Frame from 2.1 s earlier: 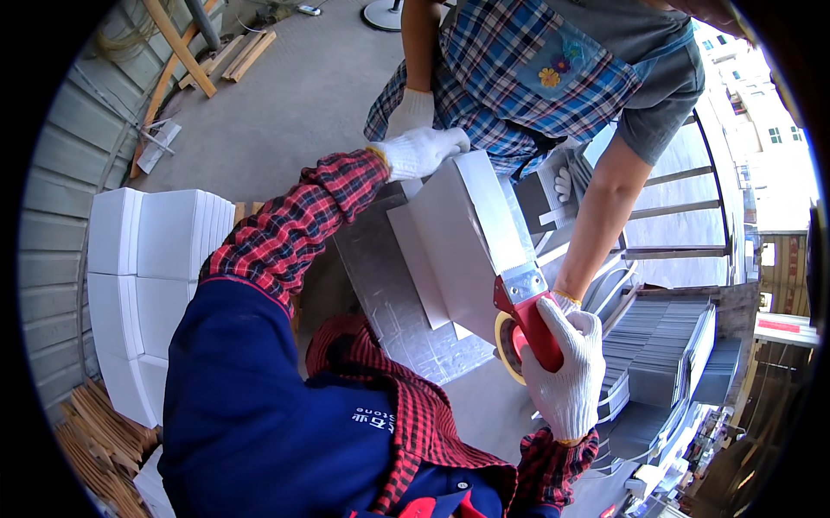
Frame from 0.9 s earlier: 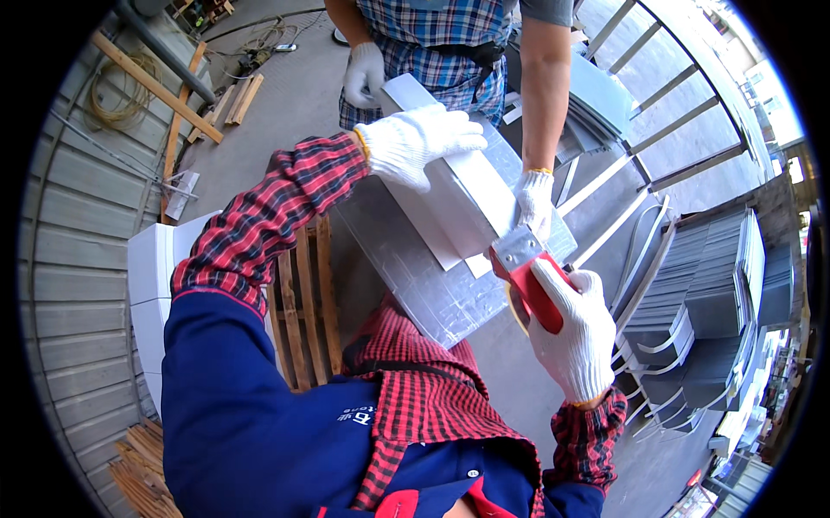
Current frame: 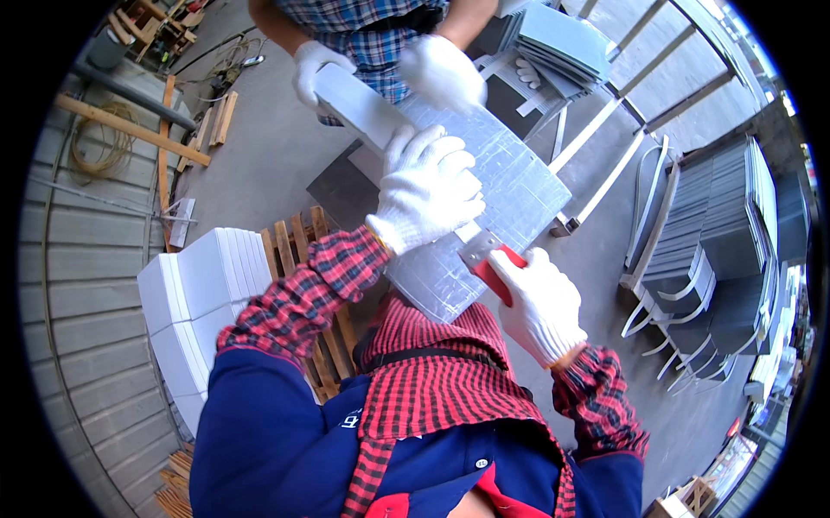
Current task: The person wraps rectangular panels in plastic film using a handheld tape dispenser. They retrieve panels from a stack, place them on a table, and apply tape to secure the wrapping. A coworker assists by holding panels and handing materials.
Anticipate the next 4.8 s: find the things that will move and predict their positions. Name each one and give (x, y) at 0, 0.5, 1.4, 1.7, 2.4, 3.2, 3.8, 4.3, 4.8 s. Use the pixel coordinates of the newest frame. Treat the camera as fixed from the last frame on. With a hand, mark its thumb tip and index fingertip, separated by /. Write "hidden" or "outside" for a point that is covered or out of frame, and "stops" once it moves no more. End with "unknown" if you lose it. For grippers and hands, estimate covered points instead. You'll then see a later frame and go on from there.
red handheld tape dispenser: (494, 267) (506, 279) (520, 294) (535, 211) (541, 186) stops
flat white cardboard box of panels: (396, 145) (394, 147) (399, 148) (407, 161) (373, 191) (373, 220) (450, 159) (414, 162) (409, 155)
left hand: (474, 204)/(472, 161) (470, 200)/(473, 169) (476, 185)/(475, 169) (463, 184)/(456, 181) (420, 191)/(338, 193) (348, 283)/(330, 264) (443, 245)/(443, 240) (390, 203)/(380, 182) (393, 195)/(381, 177)
right hand: (510, 290)/(507, 265) (506, 306)/(507, 295) (528, 301)/(535, 276) (544, 213)/(543, 192) (462, 195)/(434, 232) (452, 210)/(438, 213) (483, 233)/(515, 207) (466, 271)/(487, 225) (449, 213)/(462, 189)

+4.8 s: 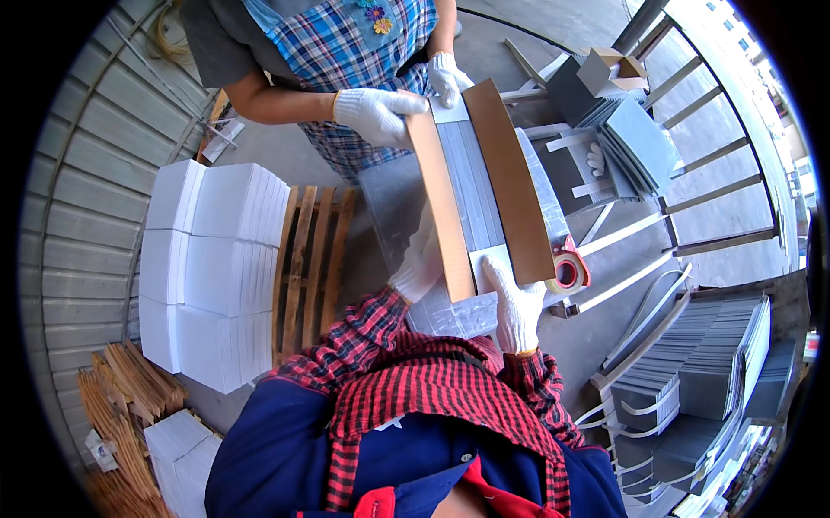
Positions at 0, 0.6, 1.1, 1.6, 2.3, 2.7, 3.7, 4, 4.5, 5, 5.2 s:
red handheld tape dispenser: (568, 268) (568, 268) (568, 268) (568, 268) (556, 267) (540, 274) (571, 319) (567, 316) (559, 323) (507, 314) (469, 216)
flat white cardboard box of panels: (472, 192) (473, 206) (465, 208) (477, 208) (445, 198) (440, 196) (476, 204) (463, 197) stops
left hand: (444, 222)/(439, 200) (485, 180)/(430, 143) (438, 164)/(438, 156) (527, 255)/(530, 232) (519, 223)/(513, 231) (521, 215)/(511, 227) (518, 233)/(512, 251) (558, 214)/(538, 274) (559, 234)/(555, 274) (455, 126)/(464, 137) (435, 81)/(441, 89)
right hand: (487, 264)/(506, 247) (511, 286)/(509, 261) (485, 283)/(507, 240) (474, 277)/(487, 250) (558, 275)/(580, 265) (549, 282)/(556, 279) (578, 340)/(612, 310) (564, 339)/(610, 307) (544, 343)/(589, 318) (495, 348)/(531, 291) (464, 254)/(490, 199)

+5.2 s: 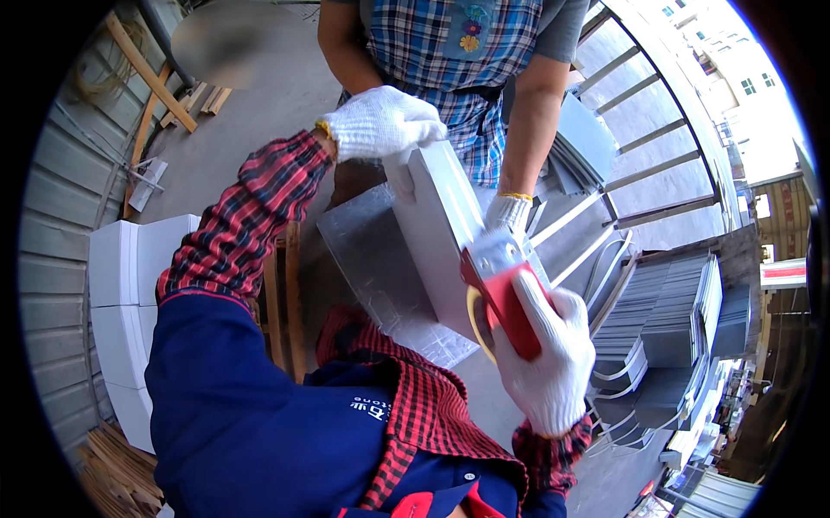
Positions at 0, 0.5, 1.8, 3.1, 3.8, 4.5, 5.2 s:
red handheld tape dispenser: (503, 297) (469, 244) (503, 414) (508, 339) (518, 283) (562, 286) (562, 286)
flat white cardboard box of panels: (447, 233) (447, 233) (447, 233) (447, 233) (394, 266) (377, 259) (382, 266)
left hand: (432, 132)/(433, 137) (417, 151)/(415, 148) (458, 280)/(515, 289) (484, 311)/(493, 285) (437, 327)/(357, 289) (333, 308)/(323, 309) (329, 316)/(329, 314)
right hand: (504, 333)/(529, 285) (469, 274)/(482, 226) (509, 444)/(525, 418) (518, 347)/(525, 328) (522, 279)/(531, 260) (433, 283)/(438, 273) (436, 278)/(434, 278)

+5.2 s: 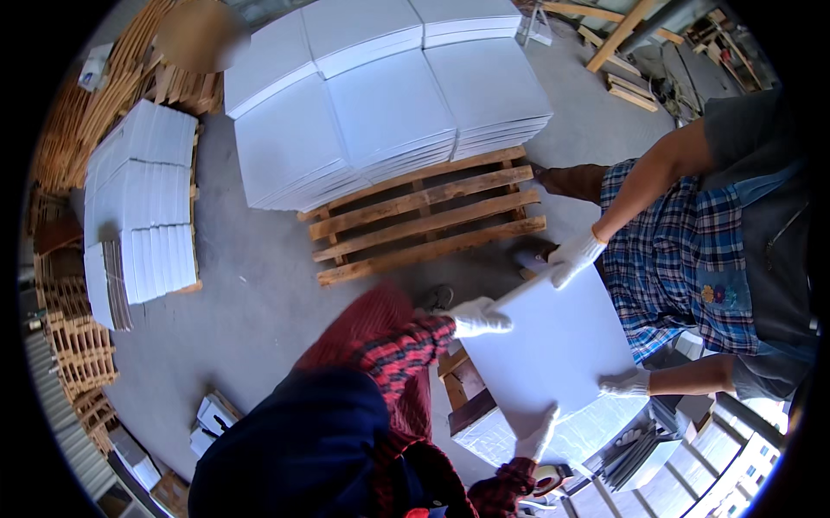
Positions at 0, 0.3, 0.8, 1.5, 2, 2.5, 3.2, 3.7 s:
flat white cardboard box of panels: (550, 347) (488, 275) (413, 166) (405, 157) (400, 141) (389, 139) stops
left hand: (506, 324)/(494, 310) (451, 253)/(435, 237) (381, 141)/(368, 131) (306, 147)/(298, 124) (308, 151)/(301, 127) (373, 254)/(371, 248) (391, 345)/(384, 341) (336, 359)/(339, 350)
right hand: (556, 404)/(546, 394) (509, 335)/(484, 325) (435, 225)/(418, 225) (432, 208)/(429, 210) (421, 192)/(421, 196) (421, 357)/(420, 349) (403, 441)/(404, 436) (367, 460)/(372, 453)

